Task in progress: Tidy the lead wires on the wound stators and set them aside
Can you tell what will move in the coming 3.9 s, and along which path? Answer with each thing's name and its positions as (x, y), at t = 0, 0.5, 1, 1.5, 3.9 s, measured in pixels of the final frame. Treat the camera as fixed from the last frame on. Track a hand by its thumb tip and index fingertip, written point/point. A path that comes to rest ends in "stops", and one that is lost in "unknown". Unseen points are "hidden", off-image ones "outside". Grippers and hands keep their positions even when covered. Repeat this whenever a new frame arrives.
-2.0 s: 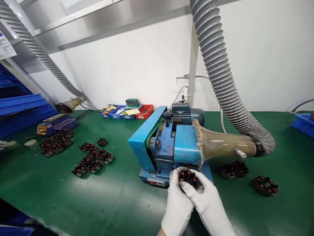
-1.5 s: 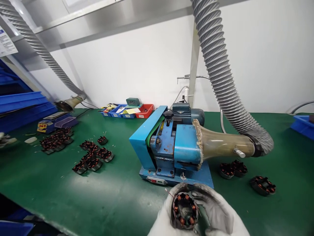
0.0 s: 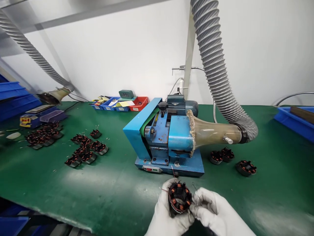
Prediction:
black stator with copper windings: (180, 198) (180, 200) (189, 213) (188, 203) (95, 158)
black stator with copper windings: (216, 157) (216, 157) (216, 157) (216, 157) (213, 209)
left hand: (193, 207)/(180, 182) (183, 199)/(176, 187) outside/(184, 194) (197, 215)/(183, 181) (219, 221)/(206, 186)
right hand: (188, 206)/(195, 211) (204, 187)/(205, 202) (205, 176)/(203, 183) (215, 165)/(211, 163) (223, 219)/(215, 193)

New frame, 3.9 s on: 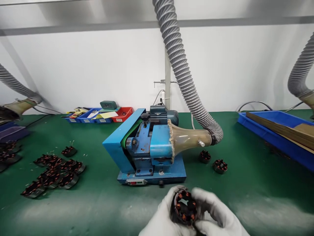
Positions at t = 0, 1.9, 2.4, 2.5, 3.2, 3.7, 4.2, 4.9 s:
black stator with copper windings: (184, 206) (167, 205) (170, 220) (167, 214) (166, 173) (167, 207) (159, 202) (162, 207)
left hand: (196, 220)/(186, 189) (182, 221)/(167, 188) (178, 229)/(162, 196) (177, 232)/(161, 192) (165, 172)/(163, 163) (176, 218)/(164, 187) (166, 211)/(154, 185) (154, 185)/(165, 188)
right hand: (199, 216)/(192, 193) (179, 189)/(180, 208) (187, 167)/(185, 169) (190, 167)/(187, 165) (159, 171)/(160, 165) (165, 190)/(168, 197) (164, 202)/(170, 204) (168, 197)/(165, 189)

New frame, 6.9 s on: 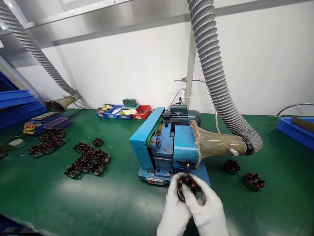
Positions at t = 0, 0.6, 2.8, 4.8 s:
black stator with copper windings: (187, 188) (185, 178) (98, 177) (98, 177)
black stator with copper windings: (232, 167) (232, 167) (191, 217) (192, 227)
left hand: (193, 188)/(186, 175) (192, 176)/(184, 166) (202, 227)/(184, 192) outside/(188, 200)
right hand: (184, 184)/(186, 176) (184, 171)/(184, 166) (211, 196)/(208, 189) (227, 175)/(224, 171)

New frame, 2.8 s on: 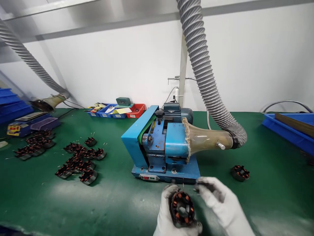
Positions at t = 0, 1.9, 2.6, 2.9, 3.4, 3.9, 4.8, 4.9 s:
black stator with copper windings: (182, 208) (183, 216) (180, 172) (177, 196) (177, 199) (177, 205) (180, 212) (179, 213)
left hand: (191, 215)/(175, 185) (195, 229)/(177, 192) (175, 169)/(177, 162) (185, 200)/(174, 178) (168, 213)/(172, 185) (177, 215)/(181, 193) (168, 201)/(188, 200) (168, 198)/(184, 199)
right hand: (197, 187)/(196, 181) (212, 166)/(210, 164) (173, 170)/(173, 163) (175, 202)/(177, 182) (175, 213)/(173, 187) (185, 215)/(180, 212) (187, 227)/(188, 194) (191, 222)/(189, 202)

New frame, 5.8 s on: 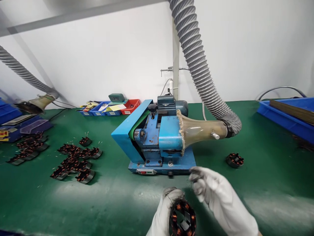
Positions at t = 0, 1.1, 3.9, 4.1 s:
black stator with copper windings: (183, 218) (170, 164) (97, 159) (97, 159)
black stator with copper windings: (235, 160) (235, 160) (181, 213) (183, 207)
left hand: (192, 230)/(184, 195) (173, 162)/(169, 154) (185, 184)/(183, 176) (188, 203)/(178, 182)
right hand: (199, 176)/(192, 169) (165, 157)/(167, 154) (178, 194)/(179, 196) (190, 173)/(192, 180)

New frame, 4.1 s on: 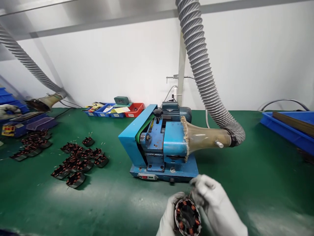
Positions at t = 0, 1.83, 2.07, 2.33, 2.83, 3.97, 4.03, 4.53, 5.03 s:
black stator with copper windings: (187, 217) (182, 215) (186, 224) (185, 217) (184, 207) (179, 209) (177, 210) (182, 221) (179, 210)
left hand: (190, 214)/(181, 190) (178, 202)/(180, 197) (181, 206)/(186, 208) unknown
right hand: (195, 181)/(197, 189) (203, 225)/(195, 199) (192, 206)/(193, 212) (206, 190)/(201, 183) (198, 178)/(195, 171) (184, 205)/(187, 202) (192, 204)/(192, 200) (183, 207)/(192, 214) (187, 227)/(178, 217)

